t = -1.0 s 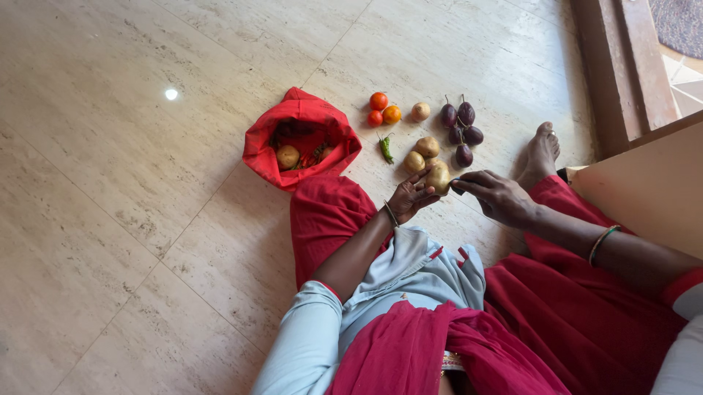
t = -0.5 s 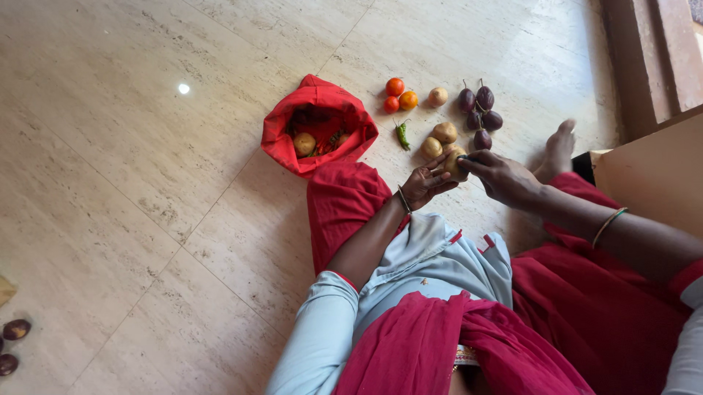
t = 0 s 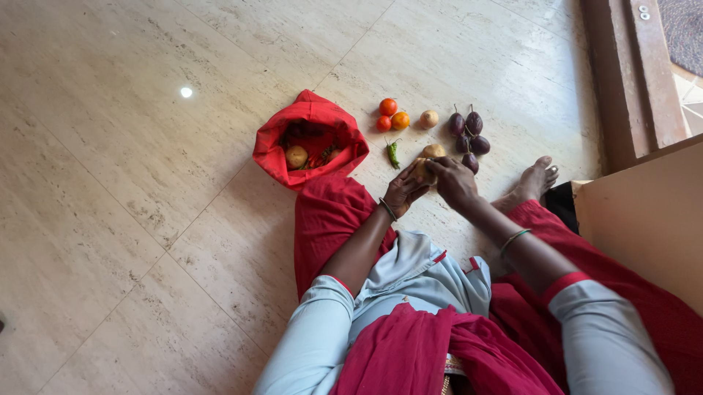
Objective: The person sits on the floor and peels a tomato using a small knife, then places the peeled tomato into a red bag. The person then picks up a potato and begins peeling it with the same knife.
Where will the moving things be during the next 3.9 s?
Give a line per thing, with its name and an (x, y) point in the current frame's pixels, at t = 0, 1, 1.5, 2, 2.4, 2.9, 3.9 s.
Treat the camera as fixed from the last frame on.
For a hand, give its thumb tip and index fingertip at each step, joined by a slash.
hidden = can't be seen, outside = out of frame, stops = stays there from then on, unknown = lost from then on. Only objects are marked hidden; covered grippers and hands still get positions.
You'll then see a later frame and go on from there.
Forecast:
light brown potato: (425, 171) (422, 169) (422, 168) (421, 167) (421, 176) (411, 157) (421, 157)
small blue-handled knife: (439, 177) (427, 162) (428, 158) (428, 159) (421, 163) (418, 150) (424, 142)
left hand: (419, 180)/(418, 161) (420, 178)/(415, 159) (419, 178)/(416, 159) (416, 174)/(414, 155) (415, 179)/(416, 159) (401, 162)/(412, 150) (410, 163)/(415, 147)
right hand: (441, 175)/(427, 160) (431, 168)/(424, 162) (429, 168)/(427, 159) (430, 165)/(430, 159) (421, 165)/(415, 158) (420, 152)/(410, 147) (431, 145)/(416, 138)

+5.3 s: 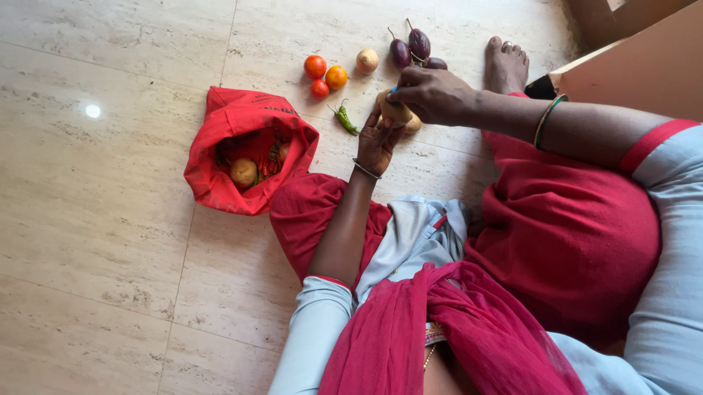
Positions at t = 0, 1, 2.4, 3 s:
small blue-handled knife: (393, 93) (398, 93) (390, 114) (401, 107)
right hand: (402, 105)/(390, 99) (405, 103)/(395, 100) (405, 122)/(395, 119) (413, 118)/(400, 114)

